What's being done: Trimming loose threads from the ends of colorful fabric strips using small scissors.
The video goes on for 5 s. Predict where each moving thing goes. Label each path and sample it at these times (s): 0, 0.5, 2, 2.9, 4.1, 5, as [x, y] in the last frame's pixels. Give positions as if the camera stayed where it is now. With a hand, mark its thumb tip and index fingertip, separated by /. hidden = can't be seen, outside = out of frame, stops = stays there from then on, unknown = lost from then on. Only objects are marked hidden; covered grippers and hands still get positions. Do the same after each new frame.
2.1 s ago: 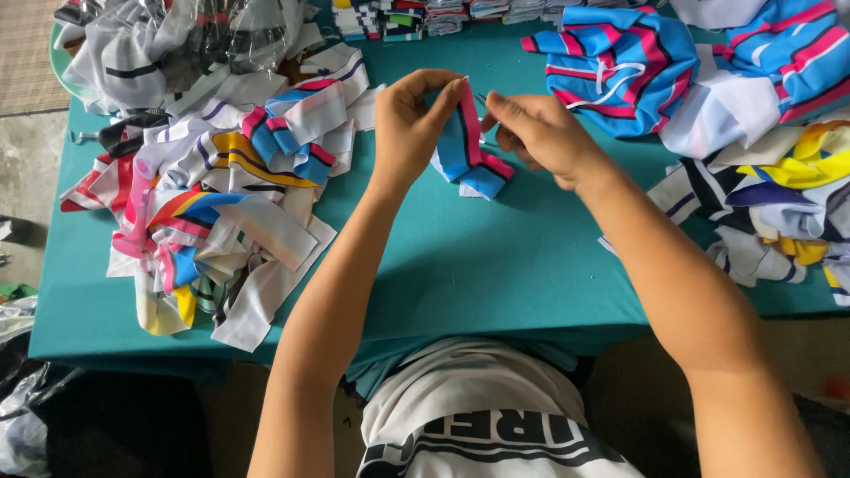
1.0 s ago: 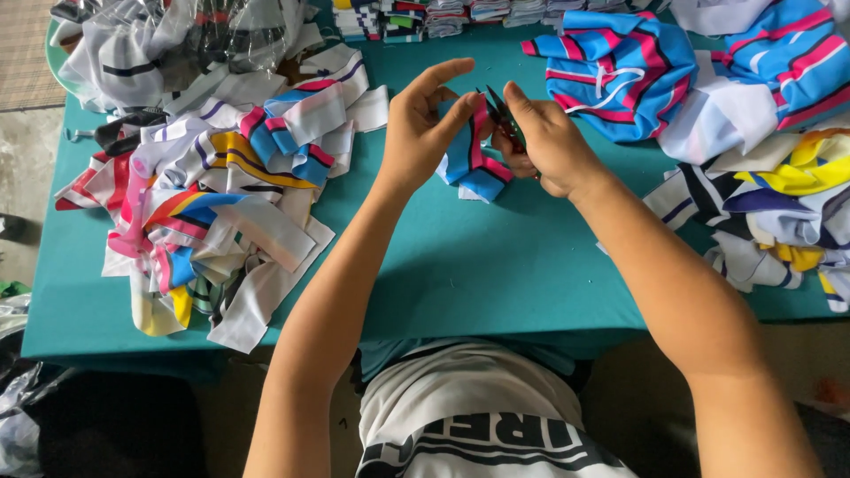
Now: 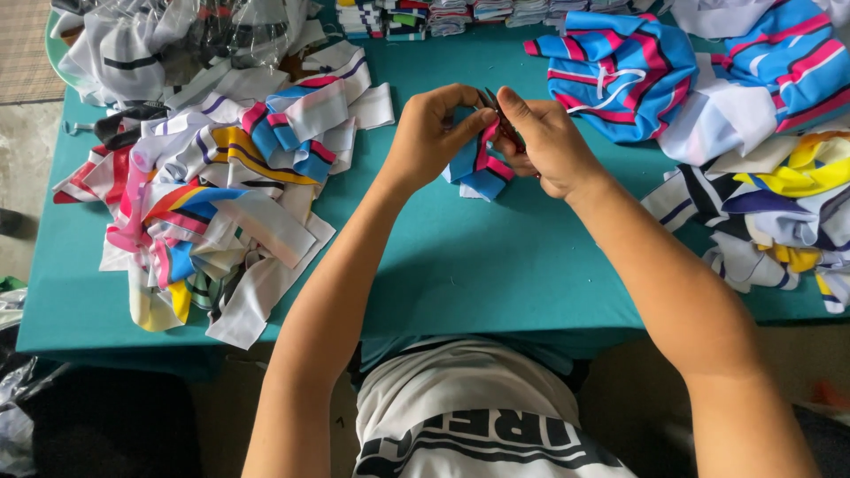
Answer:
small thread snips: [503, 119] [521, 89] [606, 43] [535, 84] [649, 53] [543, 118]
small blue and pink fabric strip: [478, 159] [472, 148] [484, 168] [476, 169] [242, 59] [241, 98]
large blue and pink striped fabric: [616, 74] [616, 74] [616, 74] [616, 74] [596, 76] [464, 110]
thin white thread trimming: hidden [499, 123] [528, 81] [538, 149] hidden hidden
left hand: [494, 113]/[488, 120] [471, 91]/[481, 93] [488, 105]/[494, 96] [499, 119]/[500, 80] [215, 54]/[224, 44] [425, 94]/[449, 87]
right hand: [502, 92]/[510, 149] [522, 80]/[498, 103] [573, 61]/[576, 69] [526, 89]/[518, 90] [606, 69]/[642, 39] [526, 144]/[529, 129]

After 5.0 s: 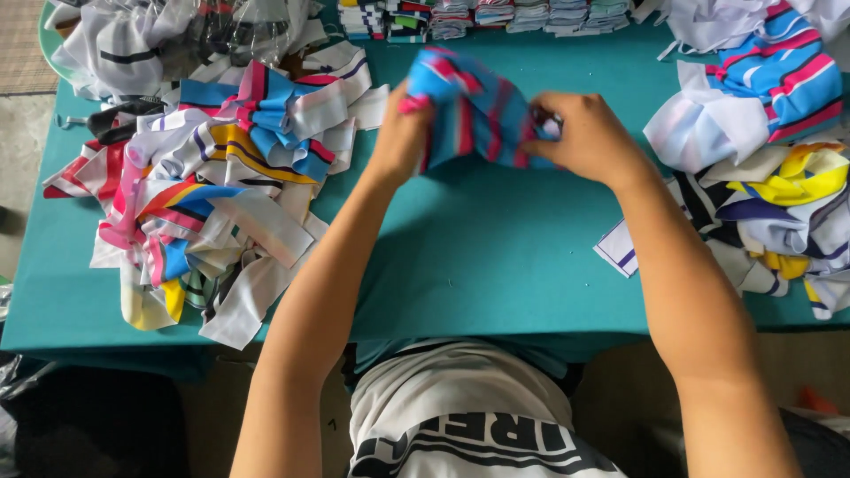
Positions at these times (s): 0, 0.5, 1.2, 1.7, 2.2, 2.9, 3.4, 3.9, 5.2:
small thread snips: [545, 122] [673, 48] [555, 113] [576, 96] [596, 79] [617, 102] [586, 113] hidden [626, 95]
large blue and pink striped fabric: [471, 112] [504, 82] [489, 94] [488, 110] [465, 77] [494, 90] [484, 112] [502, 79] [519, 147]
left hand: [429, 96]/[451, 89] [386, 72]/[392, 56] [465, 106]/[473, 100] [471, 100]/[466, 129] [375, 64]/[383, 86] [410, 105]/[434, 81] [463, 128]/[418, 135] [453, 96]/[433, 46] [456, 109]/[455, 111]
right hand: [527, 148]/[530, 133] [627, 48]/[634, 48] [529, 114]/[515, 112] [496, 164]/[506, 94] [577, 71]/[567, 62] [620, 44]/[616, 75] [563, 132]/[577, 130] [588, 67]/[601, 47] [611, 131]/[601, 115]

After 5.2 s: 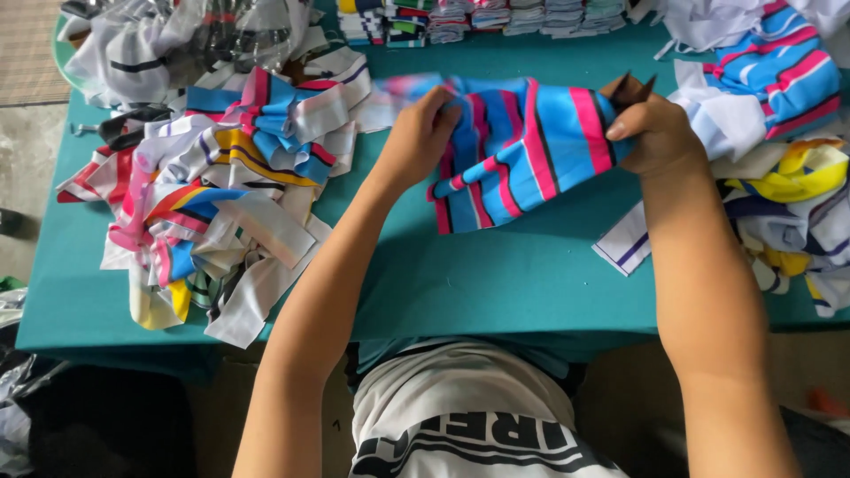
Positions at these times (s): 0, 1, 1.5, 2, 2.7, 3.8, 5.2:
small thread snips: [628, 93] [606, 76] [642, 57] [624, 67] hidden [520, 122] [503, 133]
large blue and pink striped fabric: [521, 146] [514, 95] [520, 97] [509, 96] [496, 95] [475, 79] [475, 82]
left hand: [458, 110]/[457, 112] [456, 108]/[442, 123] [455, 112]/[459, 69] [443, 102]/[455, 61] [468, 124]/[457, 61] [462, 116]/[444, 62] [457, 115]/[454, 79]
right hand: [613, 129]/[604, 113] [569, 86]/[578, 90] [606, 62]/[621, 54] [588, 63]/[599, 48] [560, 70]/[542, 100] [497, 133]/[489, 121] [503, 143]/[485, 138]

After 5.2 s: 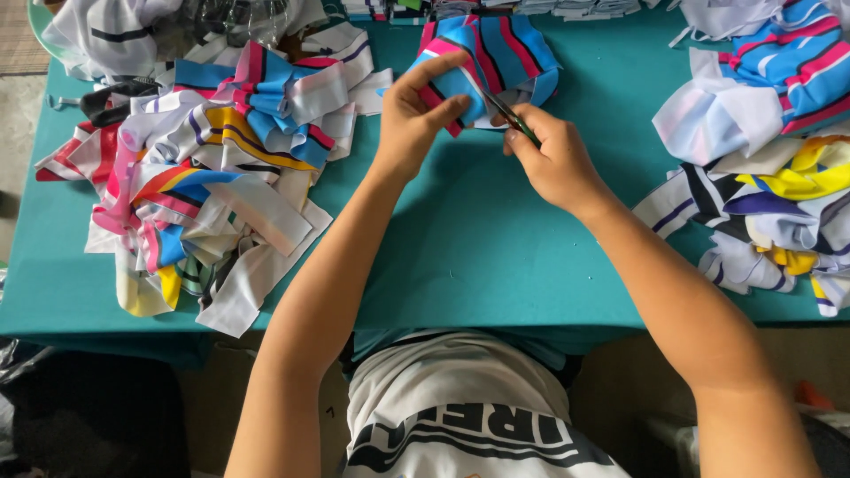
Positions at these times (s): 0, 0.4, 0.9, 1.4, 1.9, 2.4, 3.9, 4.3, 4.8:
small thread snips: [511, 119] [504, 126] [502, 121] [495, 103] [557, 46] [560, 32] [674, 18] [522, 98] [566, 80]
large blue and pink striped fabric: [485, 64] [489, 63] [488, 63] [478, 55] [491, 86] [482, 107] [517, 44] [506, 88] [510, 115]
left hand: [464, 99]/[463, 60] [462, 94]/[454, 47] [468, 98]/[459, 60] [445, 101]/[457, 73] [480, 112]/[470, 113] [419, 62]/[421, 92] [317, 36]/[315, 12] [437, 105]/[436, 93] [459, 111]/[459, 106]
right hand: [510, 131]/[492, 124] [516, 112]/[479, 137] [515, 109]/[490, 143] [481, 121]/[506, 88] [529, 56]/[522, 61] [527, 49]/[556, 71] outside [523, 106]/[519, 71] [542, 91]/[559, 87]

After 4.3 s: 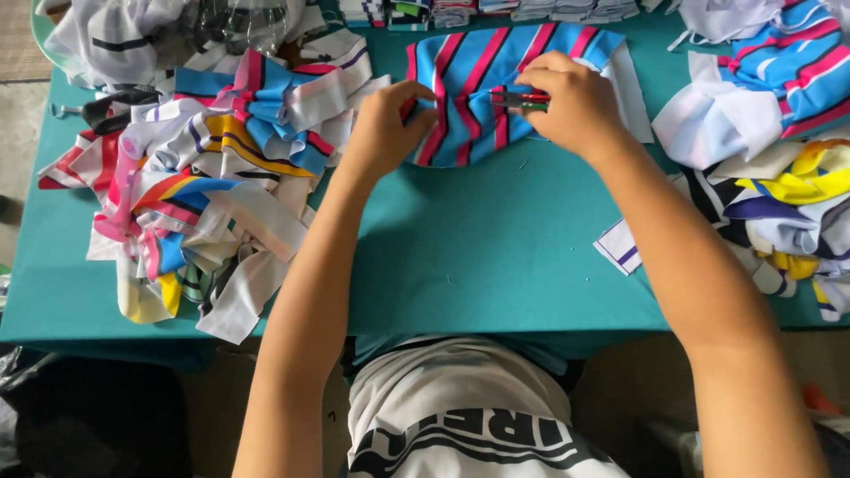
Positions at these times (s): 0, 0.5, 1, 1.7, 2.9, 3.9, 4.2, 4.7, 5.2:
small thread snips: [521, 100] [564, 81] [578, 89] hidden [588, 63] [542, 90] [542, 79] [539, 94] [536, 75]
large blue and pink striped fabric: [505, 90] [508, 117] [528, 110] [506, 28] [489, 60] [487, 80] [479, 79] [475, 80] [473, 71]
left hand: [436, 108]/[435, 95] [458, 113]/[457, 109] [469, 137]/[471, 135] unknown
right hand: [522, 108]/[518, 73] [540, 93]/[558, 89] [568, 101]/[542, 93] [559, 62]/[550, 30] [594, 51]/[579, 44] [538, 93]/[535, 82] [540, 74]/[534, 72] [531, 86]/[526, 82] [497, 130]/[527, 82]

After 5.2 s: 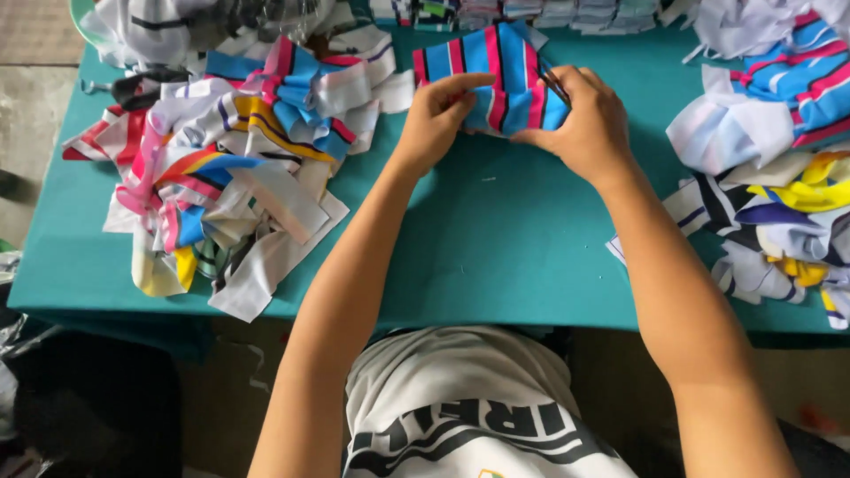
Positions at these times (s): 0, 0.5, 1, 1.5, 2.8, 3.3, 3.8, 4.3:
small thread snips: [554, 86] [561, 91] [592, 71] [498, 105] [512, 98] [515, 102] [517, 104] [520, 107]
large blue and pink striped fabric: [494, 80] [496, 86] [507, 82] stops
left hand: [474, 98]/[496, 82] [474, 97]/[499, 85] [485, 81]/[494, 48] [476, 77]/[455, 23] [502, 88]/[484, 26] [503, 91]/[490, 27] [497, 77]/[481, 28] [509, 92]/[495, 34]
right hand: [514, 137]/[545, 92] [553, 105]/[547, 84] [571, 73]/[583, 43] [505, 110]/[482, 138] [519, 98]/[517, 136] [526, 95]/[513, 134] stops

